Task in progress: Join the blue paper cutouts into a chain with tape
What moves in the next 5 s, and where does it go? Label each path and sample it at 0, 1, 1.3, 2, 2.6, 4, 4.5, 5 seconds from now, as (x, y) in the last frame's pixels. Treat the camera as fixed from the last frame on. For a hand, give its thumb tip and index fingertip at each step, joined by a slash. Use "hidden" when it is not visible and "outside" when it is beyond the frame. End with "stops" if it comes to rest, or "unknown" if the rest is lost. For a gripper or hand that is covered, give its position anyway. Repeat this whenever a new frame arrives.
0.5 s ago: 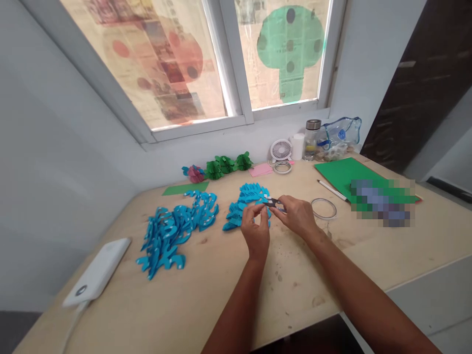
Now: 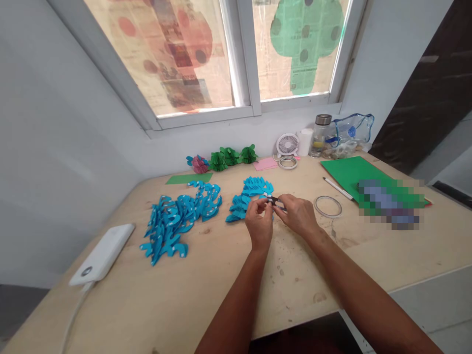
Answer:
small thread snips: (277, 203) (279, 202) (295, 194) (325, 203) (326, 206) (331, 211) stops
small piece of white tape: (266, 201) (265, 202) (268, 204) (271, 207) hidden (286, 211) stops
left hand: (269, 203)/(268, 200) (265, 204)/(265, 204) (269, 206)/(269, 208) (280, 210)/(279, 211) (288, 213)/(286, 214) (284, 211)/(287, 213) stops
right hand: (275, 207)/(278, 204) (277, 206)/(280, 204) (292, 197)/(297, 198) (321, 206)/(329, 208) (326, 207)/(333, 205) (290, 212)/(289, 215) stops

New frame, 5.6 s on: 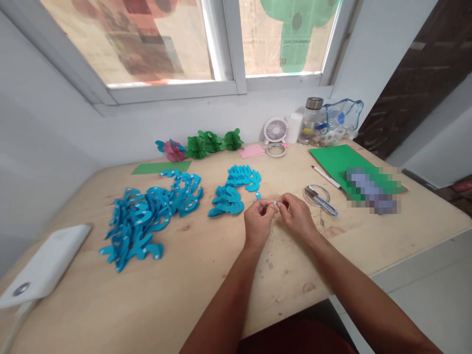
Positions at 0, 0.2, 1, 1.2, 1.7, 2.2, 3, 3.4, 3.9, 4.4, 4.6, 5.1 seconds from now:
curved blue paper cutout: (258, 197) (258, 197) (259, 200) (259, 200) (260, 201) (269, 199) (277, 195) (275, 190) (277, 190) stops
left hand: (274, 207)/(276, 207) (274, 207)/(276, 207) (258, 210)/(254, 191) (258, 211)/(253, 191) (259, 214)/(255, 193) (274, 207)/(258, 189) (273, 207)/(263, 193) (271, 206)/(260, 191) (270, 205)/(260, 190) (273, 205)/(263, 192) stops
right hand: (280, 205)/(278, 209) (279, 205)/(279, 210) (282, 201)/(280, 202) (281, 202)/(279, 202) (280, 204)/(277, 202) (276, 205)/(270, 196) (284, 196)/(277, 197) (277, 202)/(275, 206) stops

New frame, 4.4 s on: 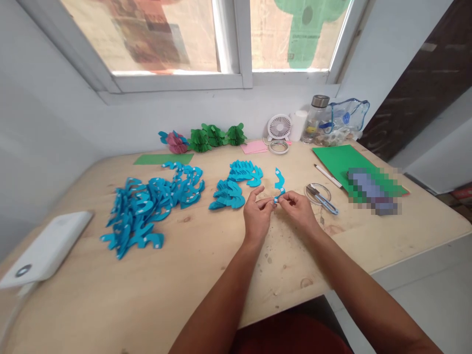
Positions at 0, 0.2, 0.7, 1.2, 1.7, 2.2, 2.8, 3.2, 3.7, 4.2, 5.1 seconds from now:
curved blue paper cutout: (280, 186) (280, 186) (280, 185) (280, 185) (280, 186) (279, 186) (272, 185) (280, 186) (278, 186) (270, 189) (266, 203)
left hand: (274, 201)/(265, 188) (274, 201)/(265, 188) (275, 201)/(264, 189) (275, 201)/(264, 189) (274, 201)/(264, 188) (274, 202)/(266, 189) (269, 199)/(262, 187) (274, 201)/(267, 190) (274, 201)/(262, 186) (274, 199)/(256, 182) (268, 194)/(252, 182)
right hand: (280, 200)/(278, 205) (279, 200)/(278, 205) (280, 200)/(278, 205) (280, 201)/(278, 206) (279, 202)/(276, 206) (279, 203)/(275, 206) (281, 199)/(276, 202) (279, 198)/(280, 204) (281, 197)/(278, 203) (276, 203)/(277, 211) (272, 204)/(280, 218)

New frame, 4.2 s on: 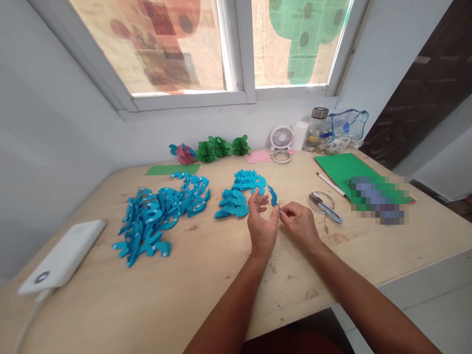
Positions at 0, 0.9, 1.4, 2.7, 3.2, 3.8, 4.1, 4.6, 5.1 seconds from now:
curved blue paper cutout: (273, 198) (269, 211) (284, 221) (278, 221) (279, 222) stops
left hand: (277, 208)/(259, 191) (271, 203)/(256, 191) (292, 215)/(287, 201) (282, 208)/(279, 208) (283, 210)/(281, 210) (282, 212)/(284, 214) stops
right hand: (279, 211)/(280, 219) (275, 213)/(284, 227) (291, 200)/(286, 201) (283, 207)/(283, 209) (282, 209)/(283, 212) (284, 211)/(285, 214) stops

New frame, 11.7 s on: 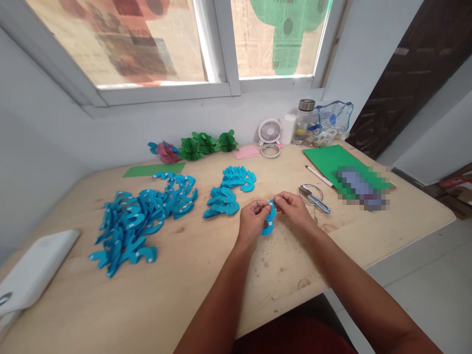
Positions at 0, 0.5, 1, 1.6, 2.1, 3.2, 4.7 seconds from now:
small thread snips: (315, 200) (315, 200) (309, 191) (304, 191) (304, 192) (298, 194) (313, 208)
curved blue paper cutout: (270, 217) (274, 214) (272, 212) (272, 212) (272, 212) (272, 213) (267, 208)
right hand: (274, 199)/(274, 206) (278, 197)/(278, 201) (314, 185)/(311, 186) (307, 188)/(306, 188) (307, 189)/(305, 189) (302, 191)/(300, 194) (272, 201)/(268, 203)

